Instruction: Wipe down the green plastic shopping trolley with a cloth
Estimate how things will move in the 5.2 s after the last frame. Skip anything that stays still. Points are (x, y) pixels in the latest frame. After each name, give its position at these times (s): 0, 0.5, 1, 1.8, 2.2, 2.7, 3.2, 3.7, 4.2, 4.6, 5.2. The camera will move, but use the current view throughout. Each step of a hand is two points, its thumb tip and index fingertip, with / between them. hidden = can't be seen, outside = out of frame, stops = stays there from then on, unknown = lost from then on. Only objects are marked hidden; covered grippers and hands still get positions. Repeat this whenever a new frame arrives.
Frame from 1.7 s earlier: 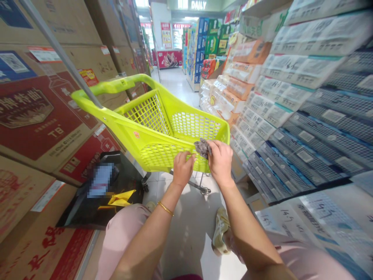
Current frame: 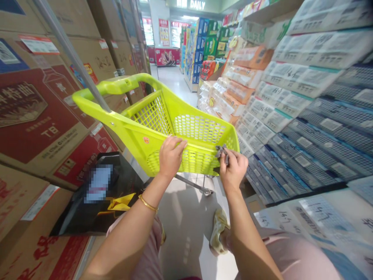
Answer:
grey cleaning cloth: (222, 156) (190, 146) (209, 152) (191, 148) (211, 153) (200, 150) (180, 146) (200, 151) (178, 147) (208, 154) (178, 146)
left hand: (186, 145)/(188, 143) (184, 147)/(188, 145) (185, 147)/(189, 143) (184, 148)/(188, 144) (180, 147)/(185, 142) (171, 142)/(175, 138) (169, 143)/(174, 139) (168, 144)/(176, 139) (170, 144)/(176, 139) stops
right hand: (221, 156)/(222, 148) (191, 146)/(192, 141) (209, 153)/(209, 148) (190, 149)/(190, 142) (210, 154)/(210, 148) (201, 148)/(201, 147) (181, 150)/(180, 141) (199, 152)/(199, 146) (178, 149)/(178, 141) (207, 153)/(208, 151) (176, 146)/(176, 142)

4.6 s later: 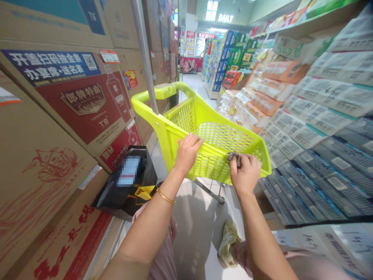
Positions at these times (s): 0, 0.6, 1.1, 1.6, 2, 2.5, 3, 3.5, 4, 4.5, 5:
grey cleaning cloth: (234, 159) (206, 147) (226, 159) (198, 140) (198, 144) (205, 145) (189, 140) (208, 147) (181, 134) (201, 145) (175, 131)
left hand: (200, 144)/(204, 142) (201, 144)/(204, 142) (189, 134)/(190, 131) (189, 132)/(190, 134) (188, 134)/(190, 132) (183, 132)/(188, 130) (183, 133)/(188, 130) (177, 129)/(182, 126) (176, 129)/(181, 126) (169, 127)/(176, 123) (171, 129)/(176, 124)
right hand: (234, 157)/(234, 155) (206, 146)/(205, 143) (224, 157)/(224, 152) (199, 141)/(199, 140) (198, 147)/(198, 138) (205, 146)/(205, 141) (189, 139)/(188, 133) (206, 146)/(205, 144) (180, 130)/(179, 128) (200, 145)/(199, 140) (173, 126)/(174, 123)

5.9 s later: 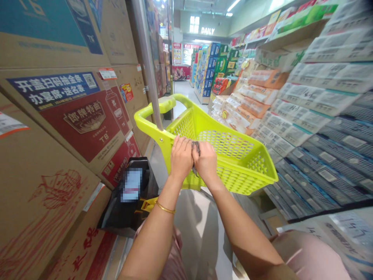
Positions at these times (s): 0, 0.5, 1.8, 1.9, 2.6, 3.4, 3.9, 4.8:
grey cleaning cloth: (196, 149) (217, 161) (229, 165) (221, 157) (228, 165) (219, 162) (222, 159) (239, 172)
left hand: (194, 147)/(195, 143) (198, 147)/(198, 146) (207, 151)/(206, 151) (207, 151)/(206, 151) (207, 151)/(205, 151) (210, 152)/(211, 152) (202, 147)/(203, 148) (218, 156)/(214, 152)
right hand: (194, 145)/(194, 148) (219, 159)/(219, 155) (232, 160)/(230, 159) (222, 155)/(220, 156) (230, 161)/(229, 156) (221, 158)/(220, 152) (224, 157)/(224, 157) (241, 168)/(240, 164)

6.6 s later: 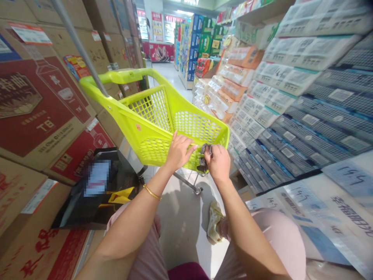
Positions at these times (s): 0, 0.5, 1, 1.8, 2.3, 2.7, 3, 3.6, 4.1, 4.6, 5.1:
lime green plastic shopping trolley: (167, 127) (168, 128) (172, 130) (181, 127) (181, 125) (180, 124) (180, 123) (181, 123) (178, 122) stops
grey cleaning cloth: (205, 156) (203, 164) (197, 171) (191, 159) (204, 159) (213, 147) (190, 159) (203, 158) (193, 157) (189, 155) (191, 158)
left hand: (195, 145)/(194, 145) (193, 151)/(188, 150) (191, 154)/(186, 155) (188, 154)/(192, 154) (192, 151)/(191, 151) (190, 152)/(189, 157) (188, 152)/(190, 155) (189, 155)/(189, 158) (185, 157)/(183, 163) (184, 155)/(183, 159) (180, 155)/(185, 153)
right hand: (206, 148)/(207, 153) (204, 157)/(205, 162) (198, 166)/(200, 168) (190, 155)/(190, 154) (205, 152)/(205, 150) (229, 141)/(228, 127) (190, 161)/(189, 152) (201, 160)/(199, 154) (191, 161)/(188, 155) (189, 160)/(187, 152) (191, 163)/(189, 156)

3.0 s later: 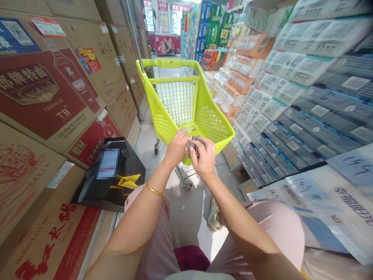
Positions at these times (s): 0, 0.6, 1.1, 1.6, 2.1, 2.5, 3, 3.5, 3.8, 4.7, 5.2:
lime green plastic shopping trolley: (184, 112) (184, 112) (182, 111) (182, 110) (183, 109) (185, 106) (186, 107) (189, 107) (190, 107) (187, 107) (185, 106)
grey cleaning cloth: (192, 146) (205, 147) (196, 145) (192, 143) (194, 147) (187, 151) (186, 147) (190, 153) (196, 147) (186, 148) (179, 155)
left hand: (191, 141)/(193, 144) (192, 143)/(191, 147) (188, 145)/(186, 151) (187, 143)/(187, 148) (184, 144)/(188, 142) (183, 142)/(187, 140) (181, 144)/(185, 138) (181, 147)/(187, 138) (191, 145)/(192, 137) (181, 143)/(182, 137) (175, 142)/(178, 135)
right hand: (193, 148)/(192, 140) (204, 148)/(202, 143) (194, 149)/(191, 143) (192, 147)/(190, 140) (193, 151)/(192, 145) (186, 154)/(183, 151) (187, 147)/(185, 145) (191, 153)/(189, 151) (195, 146)/(194, 143) (187, 147)/(185, 141) (181, 156)/(176, 154)

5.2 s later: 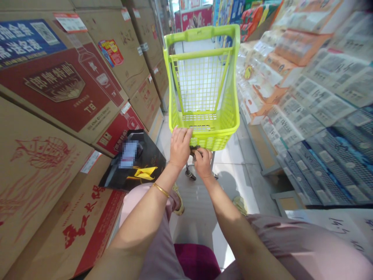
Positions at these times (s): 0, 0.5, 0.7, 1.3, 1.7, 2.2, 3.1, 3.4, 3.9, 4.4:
grey cleaning cloth: (195, 152) (198, 142) (198, 145) (202, 142) (205, 142) (201, 141) (202, 135) (198, 135) (197, 144) (198, 142)
right hand: (196, 153)/(191, 151) (199, 145)/(195, 142) (198, 150)/(195, 147) (194, 151)/(203, 140) (195, 144)/(207, 136) (201, 145)/(197, 141) (200, 139)/(200, 136) (198, 141)/(195, 139) (198, 143)/(196, 142) (198, 145)/(194, 143)

